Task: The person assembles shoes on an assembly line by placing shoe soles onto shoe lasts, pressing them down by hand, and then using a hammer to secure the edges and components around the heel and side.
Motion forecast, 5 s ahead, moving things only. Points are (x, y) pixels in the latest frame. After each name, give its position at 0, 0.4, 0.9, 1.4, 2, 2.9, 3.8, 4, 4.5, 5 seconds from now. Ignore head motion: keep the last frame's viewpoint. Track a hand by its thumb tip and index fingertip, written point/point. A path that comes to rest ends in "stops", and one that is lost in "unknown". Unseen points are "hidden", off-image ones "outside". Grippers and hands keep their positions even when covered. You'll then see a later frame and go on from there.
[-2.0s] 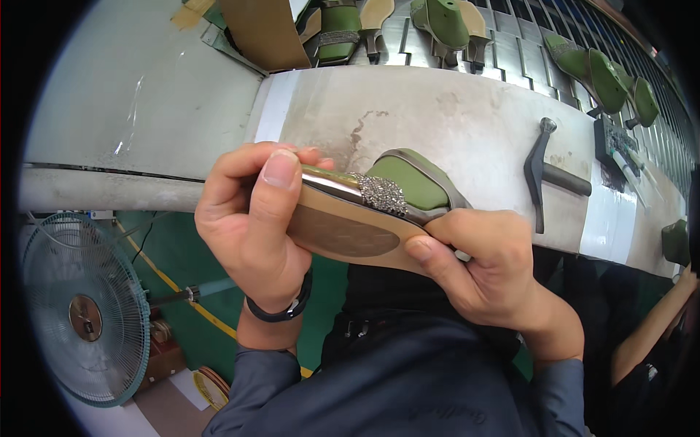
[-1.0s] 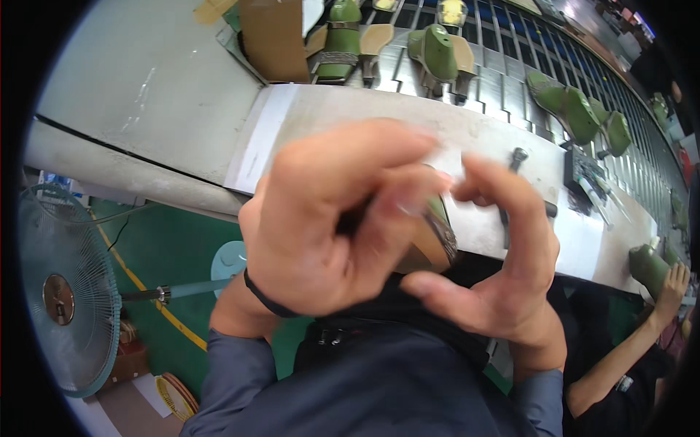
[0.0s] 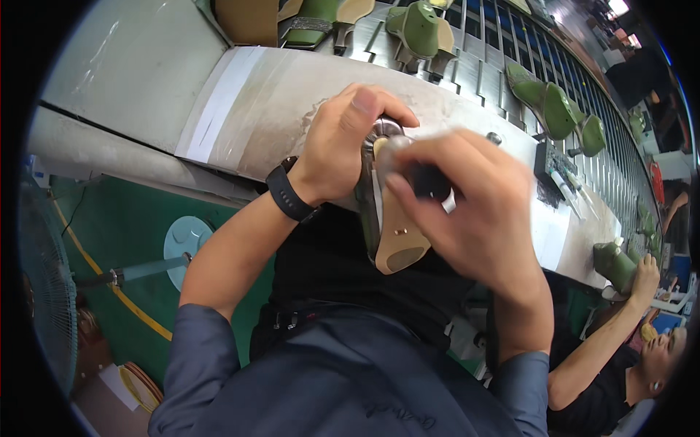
green shoe last with silver sandal and tan heeled sole: (388, 202) (376, 199) (378, 197) (394, 179) (404, 182) (406, 186) (383, 165) (383, 163) (379, 162) (411, 145)
black shoemaker's hammer: (493, 140) (493, 140) (493, 140) hidden hidden hidden hidden hidden hidden (476, 183)
left hand: (373, 94)/(410, 121) (333, 85)/(412, 130) (342, 92)/(409, 130) (425, 72)/(432, 92) (432, 70)/(431, 92) (430, 72)/(424, 87) (366, 213)/(359, 157) (370, 213)/(365, 159) (377, 212)/(373, 163) (421, 164)/(428, 90)
right hand: (410, 185)/(407, 141) (400, 179)/(406, 153) (400, 178)/(402, 152) (412, 114)/(425, 95) (404, 125)/(424, 139) (396, 126)/(419, 108) (408, 180)/(421, 128) (406, 184)/(417, 125) (384, 177)/(399, 138) (493, 183)/(491, 156)

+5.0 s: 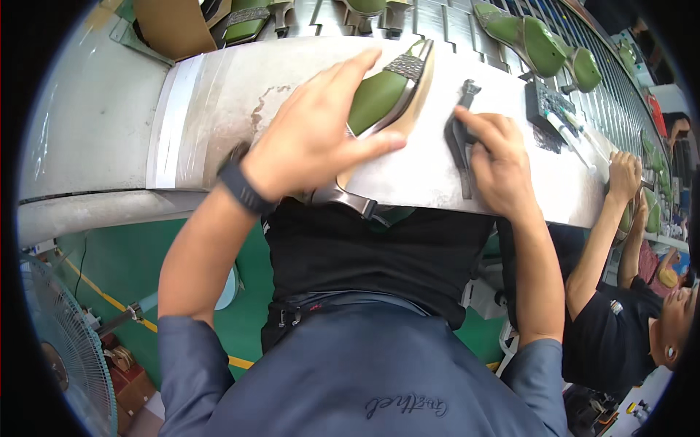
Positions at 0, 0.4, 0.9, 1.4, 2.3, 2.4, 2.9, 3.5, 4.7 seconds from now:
green shoe last with silver sandal and tan heeled sole: (372, 115) (388, 112) (389, 118) (397, 111) (377, 117) (377, 117) (379, 119) (396, 110) (339, 122)
black shoemaker's hammer: (462, 140) (494, 149) (499, 105) (505, 54) (425, 184) (420, 186) (412, 196) (508, 76) (602, 136)
left hand: (388, 133)/(376, 48) (404, 129)/(412, 42) (392, 136)/(415, 50) (396, 136)/(414, 45) (387, 95)/(381, 82) (388, 97)/(382, 82) (390, 96)/(382, 82) (409, 122)/(396, 64) (442, 163)/(468, 56)
right hand: (482, 137)/(472, 107) (456, 128)/(457, 113) (456, 89)/(448, 73) (462, 38)/(451, 37) (399, 166)/(406, 128) (394, 172)/(400, 134) (370, 195)/(370, 156) (463, 52)/(456, 49) (643, 158)/(562, 103)

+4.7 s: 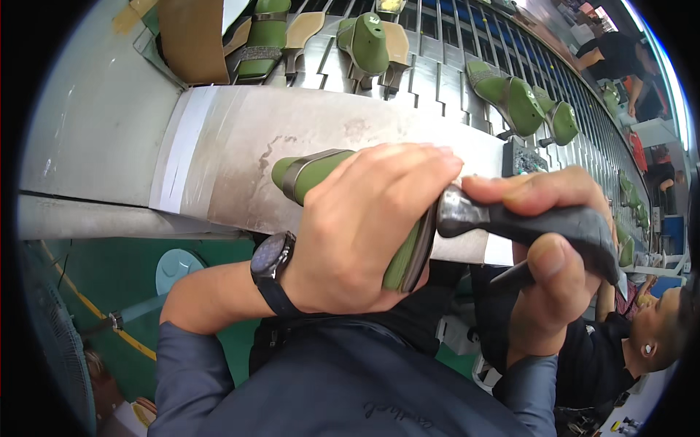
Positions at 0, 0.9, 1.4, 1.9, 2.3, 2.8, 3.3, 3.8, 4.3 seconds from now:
green shoe last with silver sandal and tan heeled sole: (350, 197) (312, 187) (311, 186) (312, 184) (312, 184) (315, 185) (314, 186) (277, 172) (396, 144)
black shoemaker's hammer: (536, 227) (432, 234) (415, 291) (431, 248) (431, 247) (419, 154) (397, 118) (410, 177) hidden
left hand: (423, 230)/(452, 161) (351, 239)/(340, 219) (344, 232)/(341, 216) (346, 238)/(344, 222) (348, 244)/(345, 225) (355, 245)/(349, 228) (356, 251)/(350, 232) (275, 263)/(227, 192) (281, 190)/(281, 153)
right hand: (552, 250)/(517, 195) (392, 240)/(386, 212) (368, 285)/(366, 255) (390, 255)/(393, 217) (376, 250)/(372, 212) (368, 147)/(373, 153) (349, 116)/(354, 126) (418, 184)/(402, 152) (479, 171)/(432, 142)

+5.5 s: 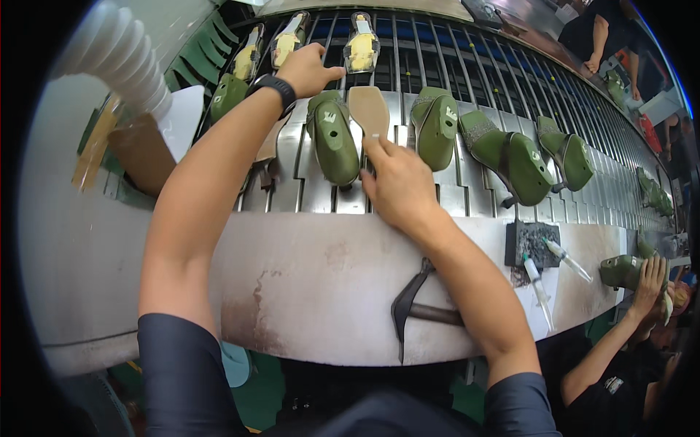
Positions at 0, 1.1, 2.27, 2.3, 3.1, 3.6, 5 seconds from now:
green shoe last with silver upper and glued underside: (361, 45) (241, 280) (222, 375) (221, 372) (288, 395) (288, 433) (320, 402)
tan sole with silver heel: (370, 118) (400, 248) (381, 296) (382, 301) (415, 391) outside outside
left hand: (347, 69)/(324, 50) (245, 320)/(221, 283) (170, 355)/(145, 301) (165, 351)/(142, 296) (252, 395)/(261, 332) outside/(315, 387) outside/(353, 373)
right hand: (370, 168)/(378, 148) (413, 237)/(407, 200) (375, 304)/(382, 311) (381, 308)/(387, 309) (409, 381)/(395, 369) (342, 431)/(326, 413) (389, 408)/(361, 389)

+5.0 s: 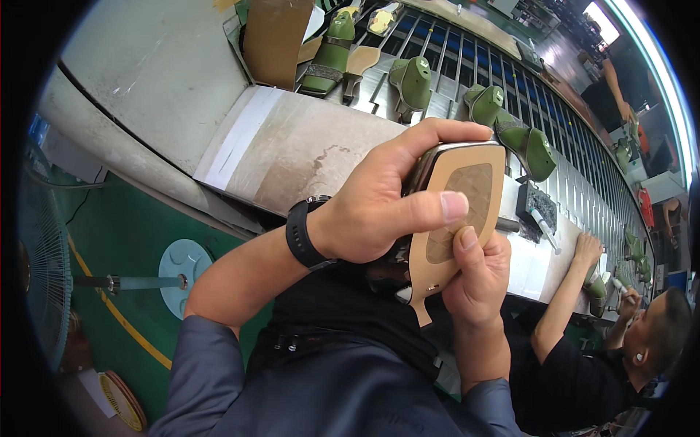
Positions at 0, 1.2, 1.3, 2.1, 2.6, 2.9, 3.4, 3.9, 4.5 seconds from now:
green shoe last with silver upper and glued underside: (410, 202) (423, 199) (407, 208) (367, 221) (371, 208) (373, 202) (432, 220) (401, 231) (404, 229)
tan sole with silver heel: (454, 224) (473, 192) (455, 216) (338, 253) (333, 231) (338, 228) (418, 242) (427, 230) (431, 263)
left hand: (458, 198)/(477, 131) (457, 163)/(473, 106) (444, 163)/(461, 116) (339, 181)/(322, 166) (345, 166)/(320, 143) (336, 156)/(317, 138) (471, 220)/(456, 170) (355, 130)/(389, 144) (421, 153)/(430, 172)
right hand: (466, 226)/(436, 216) (489, 180)/(454, 177) (488, 208)/(450, 206) (354, 277)/(374, 286) (358, 253)/(382, 264) (363, 242)/(384, 253) (419, 246)/(454, 161) (462, 276)/(456, 256) (469, 268)/(468, 242)

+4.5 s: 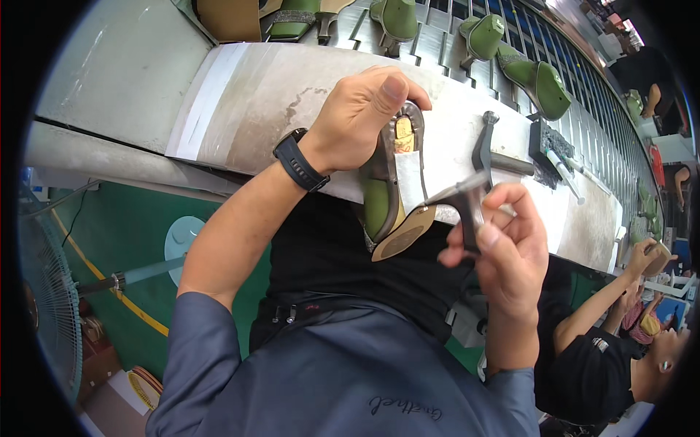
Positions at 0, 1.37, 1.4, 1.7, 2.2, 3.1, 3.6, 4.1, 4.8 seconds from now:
green shoe last with silver upper and glued underside: (392, 175) (385, 178) (384, 177) (388, 172) (391, 179) (393, 178) (390, 179) (378, 138) (362, 142)
tan sole with silver heel: (429, 216) (406, 189) (405, 187) (418, 189) (423, 191) (425, 188) (427, 182) (384, 116) (362, 178)
left hand: (400, 77)/(420, 105) (414, 74)/(431, 109) (419, 71)/(432, 107) (452, 75)/(445, 97) (456, 82)/(448, 93) (462, 85)/(455, 91) (458, 87)/(447, 89) (340, 105)/(326, 76) (363, 197)/(363, 143)
right hand: (477, 221)/(474, 188) (443, 150)/(402, 158) (445, 144)/(407, 153) (435, 101)/(447, 140) (427, 117)/(459, 137) (420, 143)/(440, 124) (417, 176)/(427, 150) (398, 125)/(419, 97) (377, 174)/(382, 129)

